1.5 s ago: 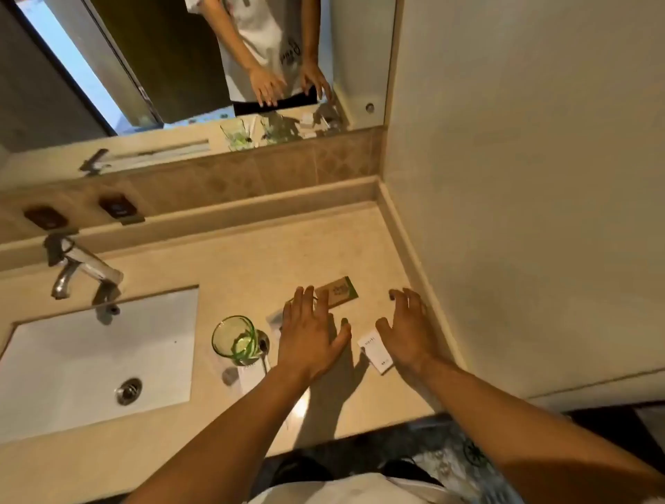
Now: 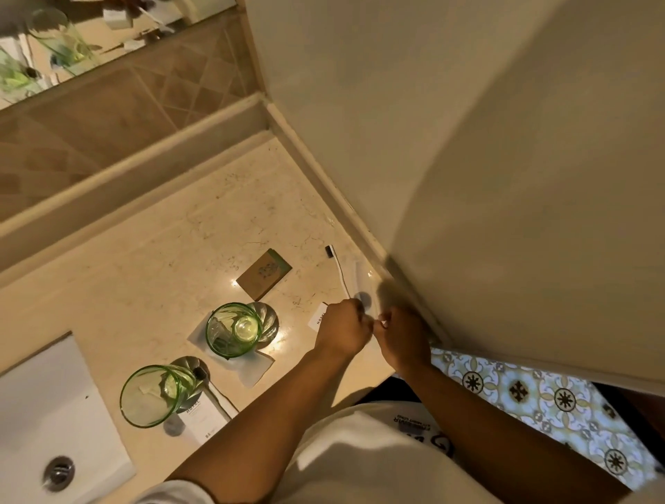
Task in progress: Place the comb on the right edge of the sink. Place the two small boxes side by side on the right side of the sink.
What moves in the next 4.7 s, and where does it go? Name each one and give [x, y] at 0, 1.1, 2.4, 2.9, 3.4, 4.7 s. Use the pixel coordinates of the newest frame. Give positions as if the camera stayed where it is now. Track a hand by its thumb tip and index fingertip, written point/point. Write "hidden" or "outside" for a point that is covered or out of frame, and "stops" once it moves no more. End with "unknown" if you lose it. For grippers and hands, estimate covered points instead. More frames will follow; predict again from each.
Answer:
comb in translucent sleeve with round logo: [362, 293] [289, 213] [284, 173] stops
left hand: [365, 316]/[365, 317] [269, 205]/[268, 200] [265, 169]/[268, 155] [271, 168]/[269, 148] [273, 162]/[271, 141] [233, 459]/[239, 451]
right hand: [381, 319]/[382, 329] [308, 229]/[310, 238] [280, 215]/[286, 197] [277, 221]/[289, 199] [280, 217]/[289, 197] [241, 406]/[246, 406]

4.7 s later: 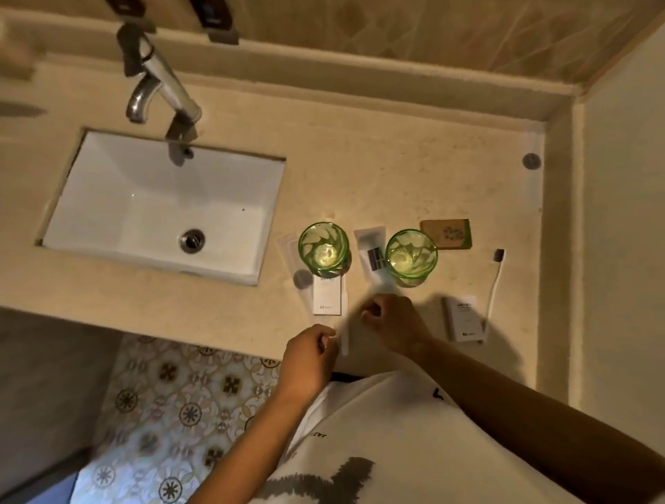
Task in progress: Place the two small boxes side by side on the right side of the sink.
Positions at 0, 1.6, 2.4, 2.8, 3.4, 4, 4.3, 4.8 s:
comb in translucent sleeve with round logo: [301, 279] [292, 293] [378, 203] [477, 170] [506, 155] [506, 163] stops
left hand: [332, 339]/[337, 338] [310, 330]/[304, 327] [368, 198]/[368, 203] [464, 168]/[465, 166] [508, 146]/[492, 153] [501, 155]/[503, 140] stops
right hand: [363, 311]/[363, 314] [306, 319]/[312, 331] [385, 227]/[389, 234] [482, 198]/[491, 186] [491, 182]/[510, 174] [486, 205]/[501, 193] stops

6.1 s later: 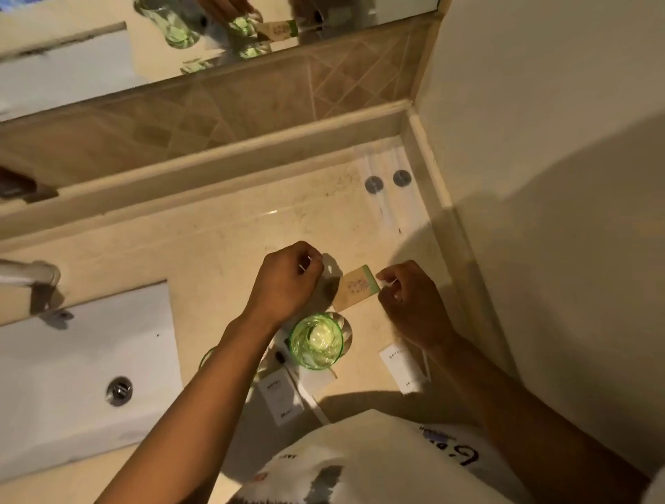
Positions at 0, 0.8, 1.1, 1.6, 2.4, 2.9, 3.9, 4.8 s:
small white hotel box: [281, 396] [281, 396] [273, 401] [266, 409] [323, 221] [334, 164] stops
small white hotel box: [403, 367] [403, 367] [403, 367] [403, 367] [403, 367] [403, 367] [403, 367] [402, 346]
left hand: [315, 261]/[318, 266] [273, 420]/[265, 411] [269, 424]/[263, 410] [264, 444]/[243, 416] [314, 233]/[311, 220] [325, 175]/[331, 167] [363, 236]/[369, 238] [404, 376]/[401, 368]
right hand: [385, 290]/[381, 281] [318, 413]/[317, 403] [292, 428]/[296, 417] [288, 406]/[286, 374] [343, 231]/[337, 213] [338, 176]/[341, 162] [393, 248]/[390, 235] [416, 344]/[413, 330]

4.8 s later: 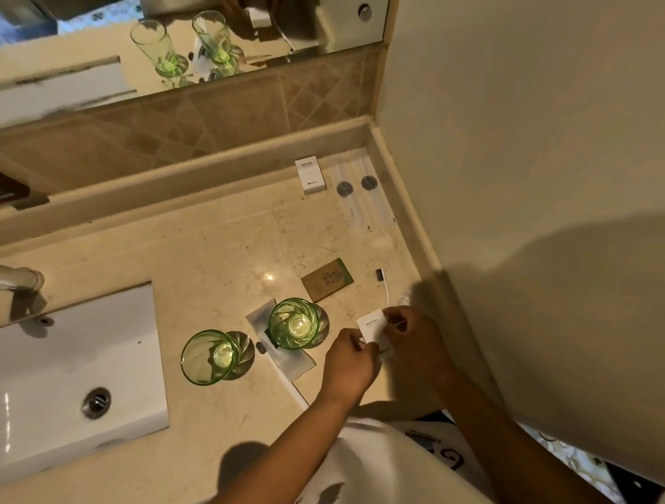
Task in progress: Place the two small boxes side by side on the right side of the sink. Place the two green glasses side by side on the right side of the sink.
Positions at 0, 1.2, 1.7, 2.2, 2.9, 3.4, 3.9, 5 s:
small white hotel box: [375, 329] [291, 209] [292, 203] [293, 196] [288, 179] [287, 178] [286, 176] [288, 184]
left hand: [375, 347]/[372, 341] [288, 218]/[286, 205] [287, 222]/[288, 205] [291, 212]/[292, 200] [286, 197]/[289, 187] [292, 195]/[290, 185] [293, 198]/[286, 174] [305, 279]/[302, 274]
right hand: [387, 323]/[384, 312] [296, 214]/[297, 202] [311, 207]/[308, 193] [310, 188]/[309, 179] [308, 194]/[306, 181] [309, 183]/[310, 166] [307, 187]/[310, 167] [339, 262]/[340, 256]

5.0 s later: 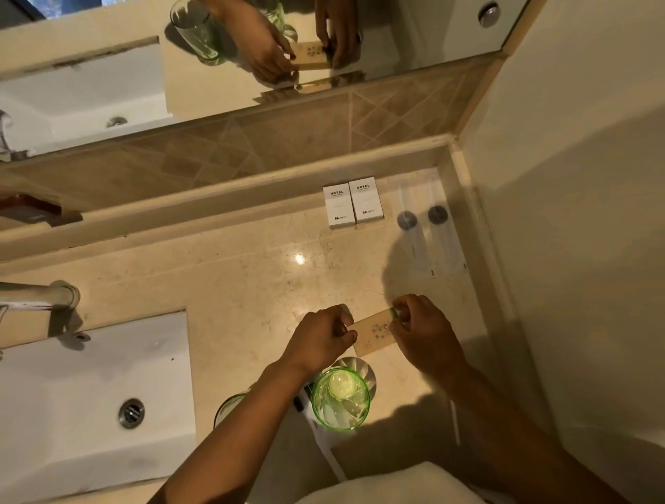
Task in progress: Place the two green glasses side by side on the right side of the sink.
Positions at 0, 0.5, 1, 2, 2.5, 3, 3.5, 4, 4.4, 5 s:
brown box with green edge: [375, 330] [354, 235] [347, 194] stops
green drinking glass: [340, 397] [340, 397] [340, 397] [340, 397] [345, 381] [336, 367] [298, 245] [286, 206] stops
left hand: [353, 336]/[350, 327] [339, 248]/[328, 217] [334, 212]/[325, 194] [309, 290]/[319, 286] [307, 410]/[316, 397] [294, 402]/[306, 384] [270, 272]/[266, 248] [264, 225]/[258, 200] [265, 224]/[261, 201] [243, 240]/[241, 224]
right hand: [394, 317]/[396, 308] [379, 226]/[381, 217] [371, 190]/[373, 181] [389, 301]/[382, 289] [360, 421]/[353, 372] [336, 406]/[347, 351] [308, 288]/[303, 266] [288, 229]/[291, 200] [286, 225]/[294, 195] [304, 246]/[303, 219]

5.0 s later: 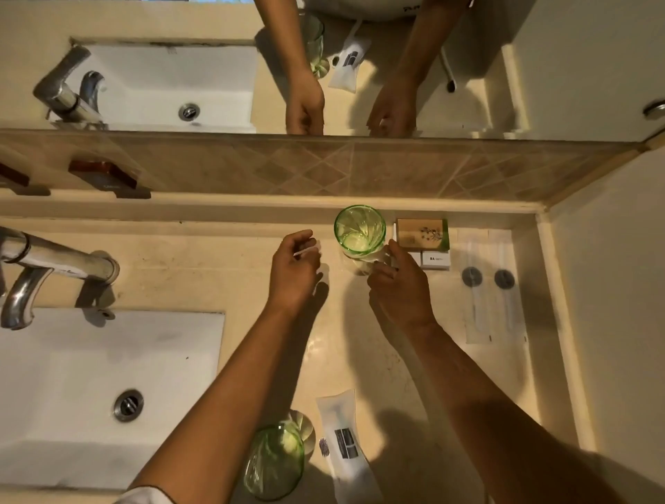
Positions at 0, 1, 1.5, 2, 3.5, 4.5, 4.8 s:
green drinking glass: [274, 459] [274, 459] [274, 459] [274, 459] [276, 353] [286, 230] [289, 229]
translucent packet with black label: [347, 445] [347, 432] [350, 426] [358, 429] [361, 454] stops
left hand: [311, 259]/[312, 242] outside outside/[335, 492] [347, 467]/[351, 483] [263, 386]/[253, 363] [268, 251]/[267, 230] [269, 253]/[267, 230]
right hand: [371, 281]/[375, 253] [348, 475]/[361, 453] [355, 466]/[367, 453] [361, 465]/[368, 455] [294, 379]/[307, 338] [295, 265]/[313, 239] [292, 264]/[314, 238]

